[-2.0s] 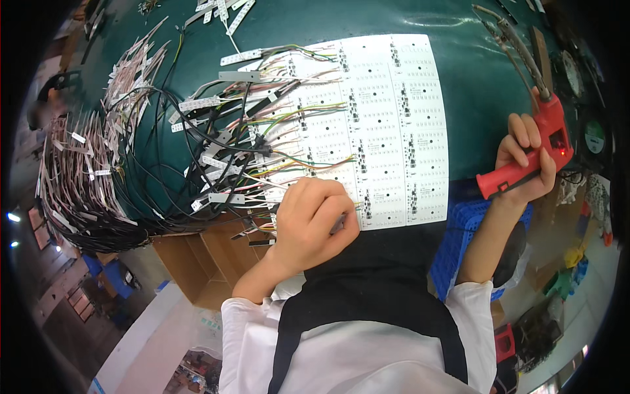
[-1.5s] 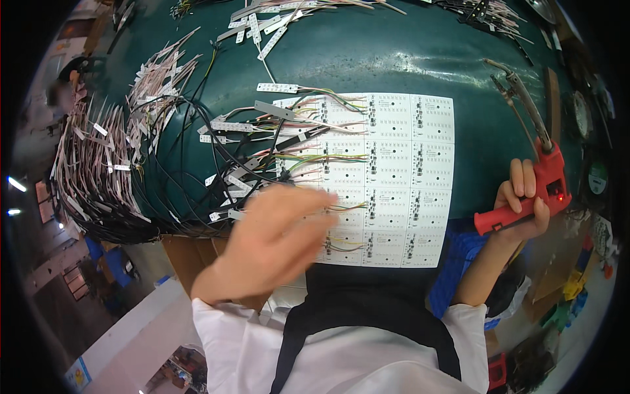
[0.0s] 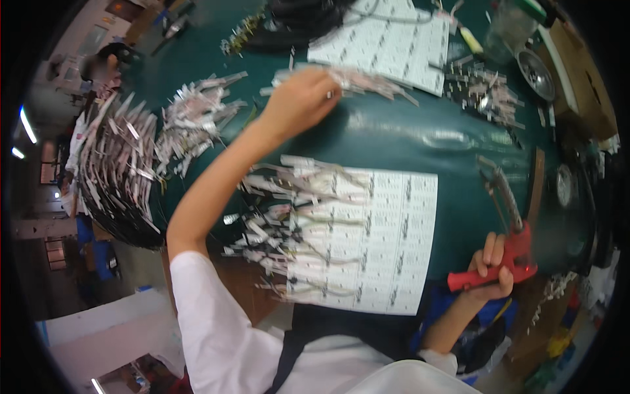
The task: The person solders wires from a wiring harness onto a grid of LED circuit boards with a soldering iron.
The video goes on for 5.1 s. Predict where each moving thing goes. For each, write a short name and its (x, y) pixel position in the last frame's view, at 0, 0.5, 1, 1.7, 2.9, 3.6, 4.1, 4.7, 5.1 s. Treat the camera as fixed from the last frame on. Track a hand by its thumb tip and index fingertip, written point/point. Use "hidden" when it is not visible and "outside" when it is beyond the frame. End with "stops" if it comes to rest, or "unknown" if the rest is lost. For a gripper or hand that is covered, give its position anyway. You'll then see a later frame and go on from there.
red soldering gun: (516, 244) (530, 250) (522, 254) (509, 261) (412, 308) (407, 303) (410, 306) (405, 304) (416, 306)
black LED strip with wires: hidden hidden hidden (358, 158) (330, 207) hidden hidden hidden hidden
left hand: (333, 98)/(334, 91) (377, 162)/(383, 154) (463, 105)/(456, 97) (360, 157)/(365, 150) (351, 215)/(350, 209) (352, 213)/(351, 208) (351, 210)/(351, 205) (355, 215)/(355, 210) (354, 214)/(356, 209)
right hand: (505, 270)/(514, 220) (516, 279)/(531, 222) unknown

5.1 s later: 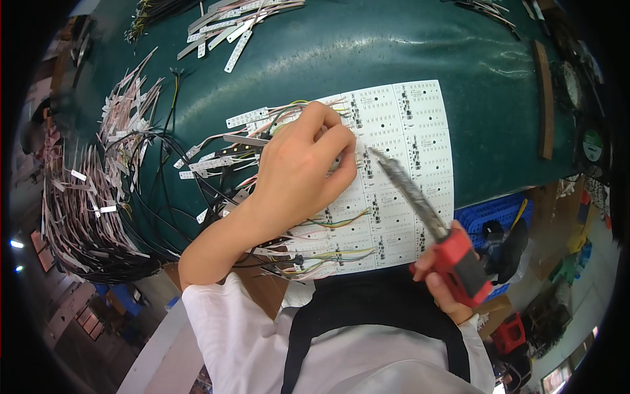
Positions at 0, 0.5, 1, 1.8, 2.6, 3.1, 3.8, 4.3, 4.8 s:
red soldering gun: (450, 247) (558, 166) (557, 150) (529, 213) (446, 231) (456, 238) (440, 257) (442, 261) (438, 257)
black LED strip with wires: hidden (284, 166) (297, 162) (303, 173) hidden hidden hidden hidden hidden
left hand: (342, 155)/(343, 149) (258, 155)/(276, 128) (265, 166)/(271, 153) (316, 178)/(311, 156) (335, 158)/(330, 162) (337, 166)/(329, 164) (344, 175)/(338, 175) unknown
right hand: (432, 273)/(446, 220) (554, 201)/(545, 135) (552, 185)/(545, 118) (522, 257)/(522, 179) (427, 268)/(438, 207) (435, 274)/(448, 213) (423, 284)/(432, 236) (422, 283)/(433, 236) (421, 278)/(431, 234)

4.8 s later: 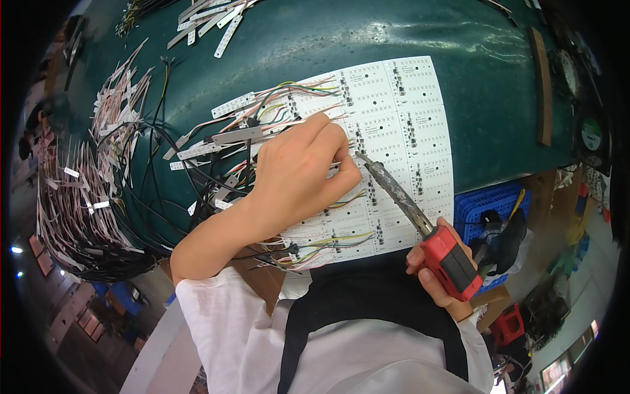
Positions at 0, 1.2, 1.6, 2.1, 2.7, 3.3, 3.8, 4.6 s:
red soldering gun: (438, 243) (553, 129) (556, 128) (562, 148) (558, 154) (554, 144) (555, 151) (510, 230)
grey-backed LED strip with wires: (237, 135) (263, 143) (247, 167) hidden hidden hidden hidden (239, 133)
left hand: (337, 157)/(334, 155) (276, 141)/(274, 128) (259, 172)/(259, 152) (364, 45)/(371, 39) outside (360, 38)/(350, 19) (378, 25)/(370, 21) (348, 171)/(347, 163)
right hand: (421, 266)/(430, 220) (552, 167)/(540, 99) (553, 167)/(542, 100) (555, 175)/(555, 113) (546, 180)/(545, 142) (541, 158)/(539, 138) (544, 170)/(539, 153) (494, 264)/(513, 194)

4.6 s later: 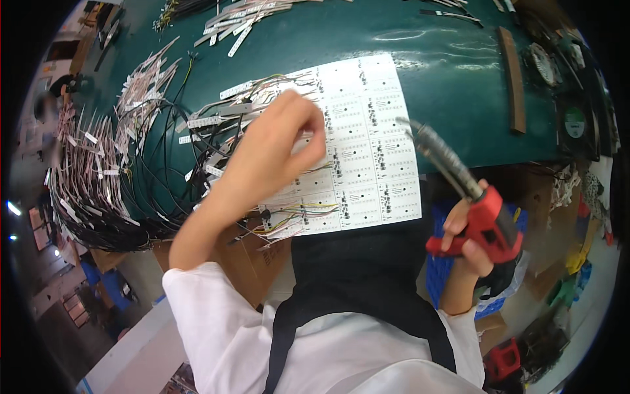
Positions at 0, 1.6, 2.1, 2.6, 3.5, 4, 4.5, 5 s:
red soldering gun: (482, 209) (417, 256) (412, 253) (505, 180) (524, 95) (523, 97) (536, 115) (541, 125)
black LED strip with wires: hidden hidden (308, 178) (309, 178) (279, 191) (284, 186) (278, 189) (278, 189)
black LED strip with wires: (435, 13) (435, 13) (435, 13) (435, 13) (435, 13) (435, 13) (435, 13) (413, 21)
right hand: (469, 246)/(483, 174) (399, 279)/(407, 232) (399, 275)/(408, 230) (498, 218)/(496, 155) (523, 130)/(506, 75) (522, 131)/(507, 75) (532, 142)/(525, 87) (534, 153)/(531, 99)

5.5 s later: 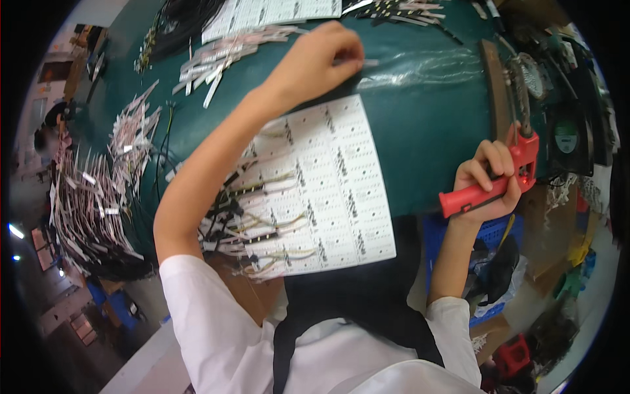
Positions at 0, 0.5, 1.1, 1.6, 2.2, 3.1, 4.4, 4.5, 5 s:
red soldering gun: (525, 148) (490, 231) (409, 311) (400, 310) (404, 312) (433, 306) (503, 137) (500, 137) (503, 129)
black LED strip with wires: (342, 62) (281, 248) (299, 259) (300, 258) (289, 250) hidden hidden hidden hidden
left hand: (358, 69)/(356, 61) (294, 243)/(294, 239) (308, 258)/(304, 257) (308, 255)/(304, 254) (308, 257)/(306, 256) (309, 256)/(309, 255) (325, 255)/(323, 246) stops
right hand: (512, 182)/(514, 118) (466, 269)/(484, 190) (398, 330)/(402, 293) (390, 324)/(394, 290) (394, 327)/(399, 291) (418, 327)/(424, 292) (505, 166)/(499, 145) (505, 167)/(500, 149) (505, 165)/(501, 150)

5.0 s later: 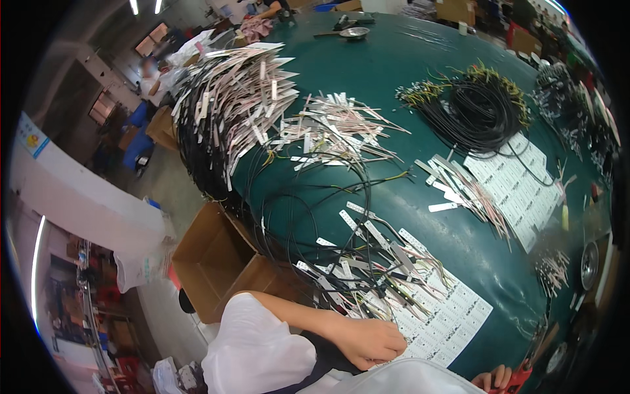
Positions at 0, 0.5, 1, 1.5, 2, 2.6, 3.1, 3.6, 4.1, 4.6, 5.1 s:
red soldering gun: (522, 375) (527, 366) (520, 378) (518, 380) hidden (510, 379) (512, 380) (511, 379) (509, 380) (492, 391) (423, 391)
white LED strip with wires: hidden hidden hidden hidden hidden hidden (444, 163) (445, 234) (480, 149) (407, 252) (405, 251)
left hand: (379, 361)/(382, 356) (380, 361)/(383, 356) (377, 362)/(379, 357) (377, 361)/(380, 357) (367, 361)/(374, 359) (452, 237)/(461, 235) (477, 193)/(473, 187) (461, 262)/(470, 260) (482, 128)/(486, 129) (420, 302)/(428, 298) (419, 301)/(425, 298)
right hand: (506, 392)/(511, 384) (502, 384)/(504, 384) (513, 393)/(531, 373) outside/(515, 380) outside outside/(516, 365) outside/(518, 365) outside/(520, 362) outside/(520, 362) outside/(504, 371) outside/(423, 378)

